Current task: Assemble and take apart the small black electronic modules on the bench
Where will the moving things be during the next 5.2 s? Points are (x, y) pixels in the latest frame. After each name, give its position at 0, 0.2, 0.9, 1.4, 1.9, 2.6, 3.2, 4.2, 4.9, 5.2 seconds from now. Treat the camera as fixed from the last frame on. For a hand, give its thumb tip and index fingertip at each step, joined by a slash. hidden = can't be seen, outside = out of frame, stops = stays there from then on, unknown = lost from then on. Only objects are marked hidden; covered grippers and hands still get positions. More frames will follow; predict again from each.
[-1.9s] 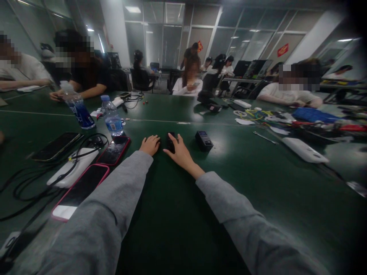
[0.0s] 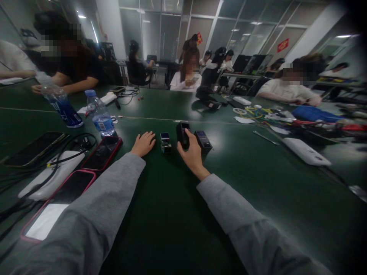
black plastic module casing: (183, 134) (180, 142) (176, 141) stops
black plastic module casing: (203, 141) (203, 141) (203, 141) (203, 141) (213, 134) (191, 140) stops
right hand: (180, 142)/(185, 128) (178, 148)/(182, 135) (177, 145)/(180, 133) (202, 146)/(211, 135) (209, 143)/(218, 132) (191, 147)/(195, 136) (206, 144)/(209, 134) (205, 143)/(207, 135) (184, 155)/(180, 144) (182, 157)/(179, 144)

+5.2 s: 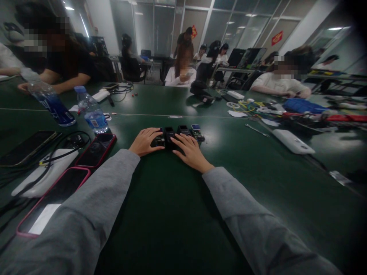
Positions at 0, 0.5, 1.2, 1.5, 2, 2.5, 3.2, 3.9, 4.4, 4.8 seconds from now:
left hand: (163, 148)/(162, 133) (150, 132)/(153, 126) (146, 136)/(147, 132) stops
right hand: (175, 151)/(172, 138) (184, 141)/(186, 130) (182, 144)/(180, 133) (177, 149)/(172, 140) (177, 149)/(172, 140) (182, 142)/(183, 132) (197, 135)/(202, 127) (191, 143)/(193, 130) (192, 143)/(192, 129) (196, 137)/(199, 131)

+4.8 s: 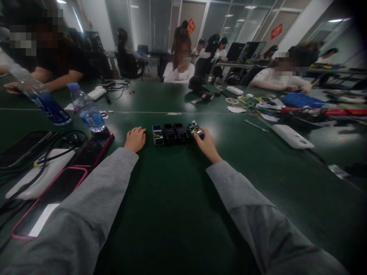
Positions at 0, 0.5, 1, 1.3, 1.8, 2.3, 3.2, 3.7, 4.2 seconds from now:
green circuit board with small screen: (195, 130) (197, 131) (196, 132) (194, 132) (194, 131) (193, 130) (236, 149) hidden hidden
right hand: (195, 134)/(198, 127) (198, 131)/(201, 127) (205, 130)/(202, 127) (201, 130)/(198, 127) (195, 134)/(194, 126) (191, 139)/(188, 129) (238, 157)/(240, 147) unknown

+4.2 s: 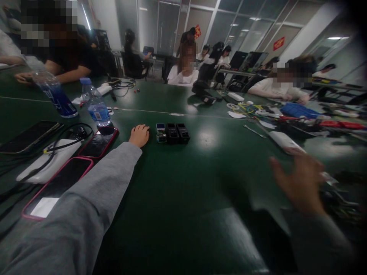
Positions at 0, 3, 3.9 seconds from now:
black plastic module casing: (183, 133) hidden (160, 152)

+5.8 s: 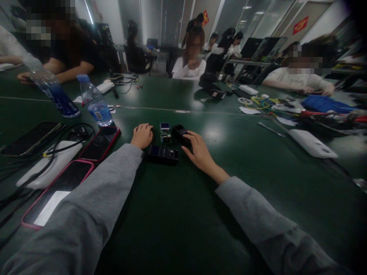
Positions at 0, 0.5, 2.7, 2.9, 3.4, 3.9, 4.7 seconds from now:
green circuit board with small screen: (165, 133) (165, 133) (165, 133) (165, 133) (170, 134) (171, 133) (174, 132)
right hand: (184, 147)/(183, 135) (190, 142)/(188, 130) unknown

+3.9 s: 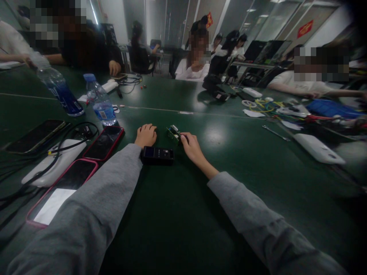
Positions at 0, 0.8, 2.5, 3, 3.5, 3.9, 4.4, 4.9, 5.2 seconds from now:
black plastic module casing: hidden hidden hidden hidden (299, 177) (187, 139) (178, 140) stops
black plastic module casing: (158, 156) (158, 156) (158, 156) (158, 156) (158, 156) (158, 156) (158, 156) (166, 163) (197, 174)
green circuit board with small screen: (175, 134) (178, 133) hidden hidden (297, 170) (187, 134) (178, 135) stops

